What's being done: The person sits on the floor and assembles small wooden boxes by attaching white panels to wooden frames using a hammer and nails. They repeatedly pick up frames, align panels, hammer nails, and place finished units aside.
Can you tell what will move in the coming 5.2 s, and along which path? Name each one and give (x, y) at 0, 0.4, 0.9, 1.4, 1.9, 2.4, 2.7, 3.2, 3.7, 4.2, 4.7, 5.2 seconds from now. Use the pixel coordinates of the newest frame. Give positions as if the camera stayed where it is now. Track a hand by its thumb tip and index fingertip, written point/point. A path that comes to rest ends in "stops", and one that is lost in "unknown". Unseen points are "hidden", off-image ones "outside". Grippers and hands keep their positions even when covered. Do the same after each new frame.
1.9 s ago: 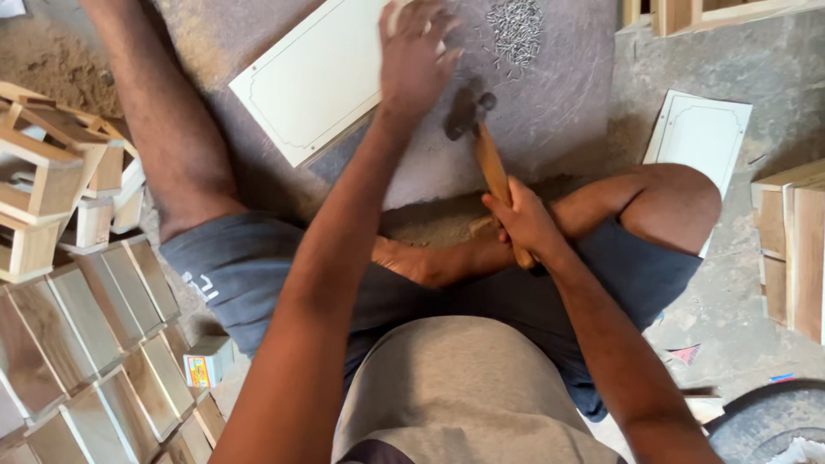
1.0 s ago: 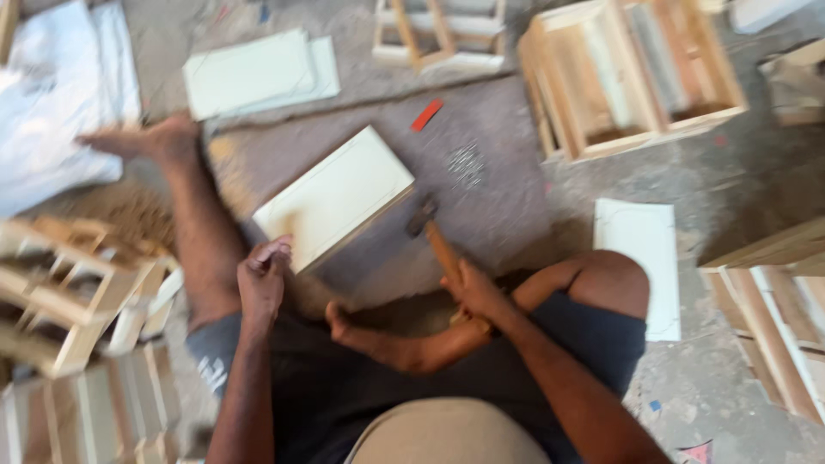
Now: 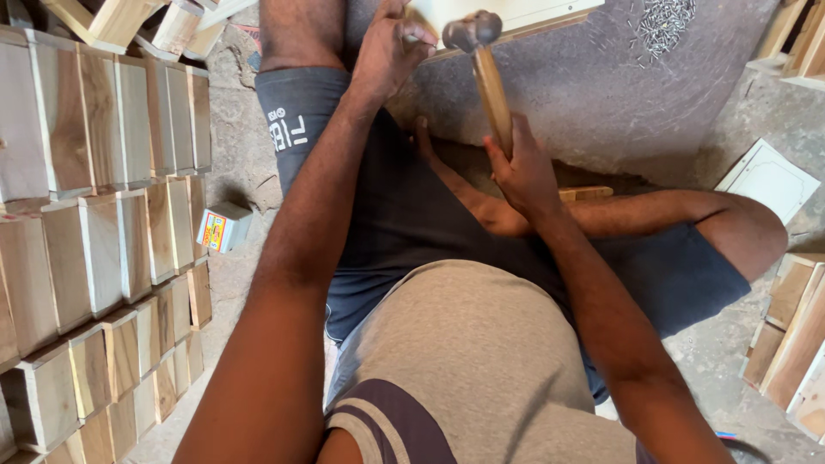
wooden-handled hammer: (491, 97) (549, 90) (521, 111) (627, 102) (633, 118) (616, 108) (574, 181) (566, 192) (559, 204) stops
wooden box with white panel: (503, 13) (488, 19) (505, 1) (491, 3) outside (508, 26) (523, 65) (589, 186) outside outside outside hidden
left hand: (433, 50)/(432, 38) (429, 53)/outside (414, 53)/outside (440, 77)/outside (478, 55)/outside (506, 56)/outside (527, 51)/outside (550, 148)/(582, 81) (479, 135)/(479, 98) (489, 153)/(497, 115) (501, 153)/(508, 117) (455, 117)/(456, 92)
right hand: (488, 143)/(500, 120) (523, 145)/(536, 117) (509, 158)/(520, 156) (571, 138)/(577, 127) (588, 162)/(596, 168) (577, 155)/(576, 155) (588, 146)/(593, 145) (643, 210)/(692, 178) outside outside outside outside

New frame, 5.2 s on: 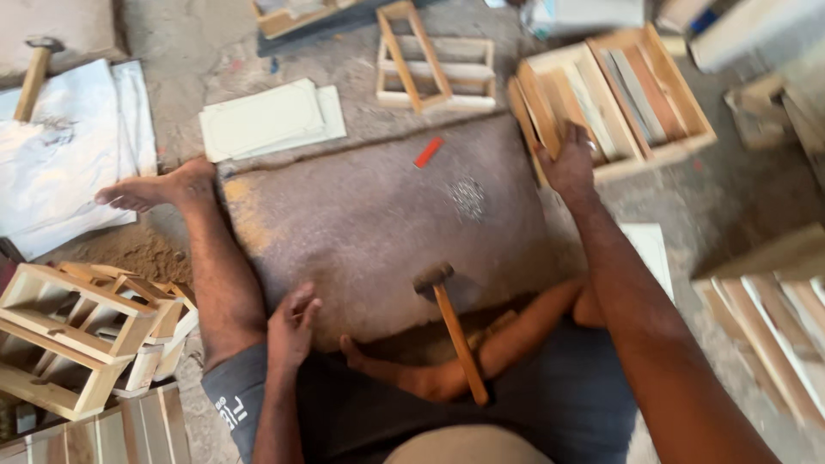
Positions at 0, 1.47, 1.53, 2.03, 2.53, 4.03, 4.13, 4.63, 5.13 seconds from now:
open wooden box frame: (576, 113) (326, 259) (325, 258) (319, 254) (309, 256) (305, 266) (290, 256) (299, 252) (314, 248)
white panel with printed border: (262, 121) (262, 121) (262, 121) (262, 121) (262, 121) (299, 238) (315, 251) (311, 243) (309, 246)
left hand: (319, 301)/(312, 285) (275, 273)/(244, 253) (275, 272)/(244, 254) (275, 258)/(248, 247) (277, 262)/(250, 250) (212, 278)/(241, 264) (245, 277)/(251, 267) (269, 315)/(256, 290) (276, 315)/(255, 293)
right hand: (536, 150)/(569, 126) outside outside outside unknown

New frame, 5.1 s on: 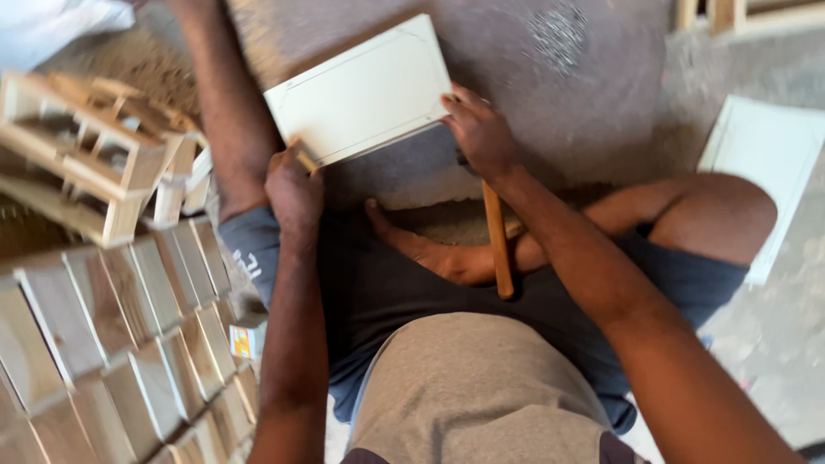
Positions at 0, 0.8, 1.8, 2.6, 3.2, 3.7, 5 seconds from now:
open wooden box frame: (363, 95) (361, 95) (368, 103) (377, 87) (364, 98) (367, 104) (353, 124)
white panel with printed border: (360, 90) (357, 90) (364, 95) (373, 80) (362, 93) (366, 97) (353, 117)
left hand: (318, 167)/(295, 138) (400, 42)/(387, 25) (410, 32)/(393, 15) (427, 22)/(408, 1) (409, 40)/(397, 20) (411, 39)/(395, 22) (357, 106)/(329, 71)
right hand: (441, 120)/(442, 97) (443, 122)/(442, 97) (586, 5)/outside outside (797, 10)/(806, 6) outside (439, 127)/(435, 106)

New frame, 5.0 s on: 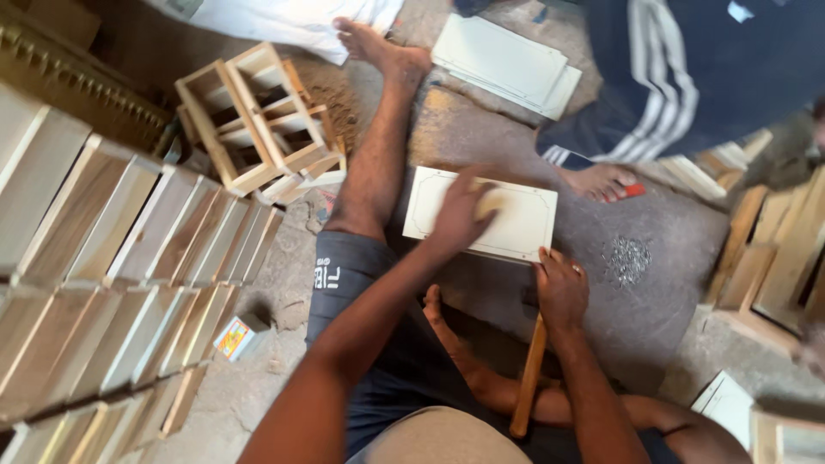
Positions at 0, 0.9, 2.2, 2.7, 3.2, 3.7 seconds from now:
open wooden box frame: (480, 220) (493, 203) (498, 202) (494, 202) (500, 187) (501, 189)
white panel with printed border: (481, 215) (494, 199) (499, 197) (494, 198) (501, 184) (502, 187)
left hand: (497, 212)/(496, 179) (427, 227)/(434, 201) (629, 237)/(625, 237) (634, 236)/(630, 236) (550, 206)/(550, 201) (553, 188)/(557, 187)
right hand: (537, 261)/(543, 245) (541, 254)/(550, 241) (569, 255)/(567, 239) (575, 251)/(566, 235) (552, 238)/(564, 223) (613, 179)/(622, 166)

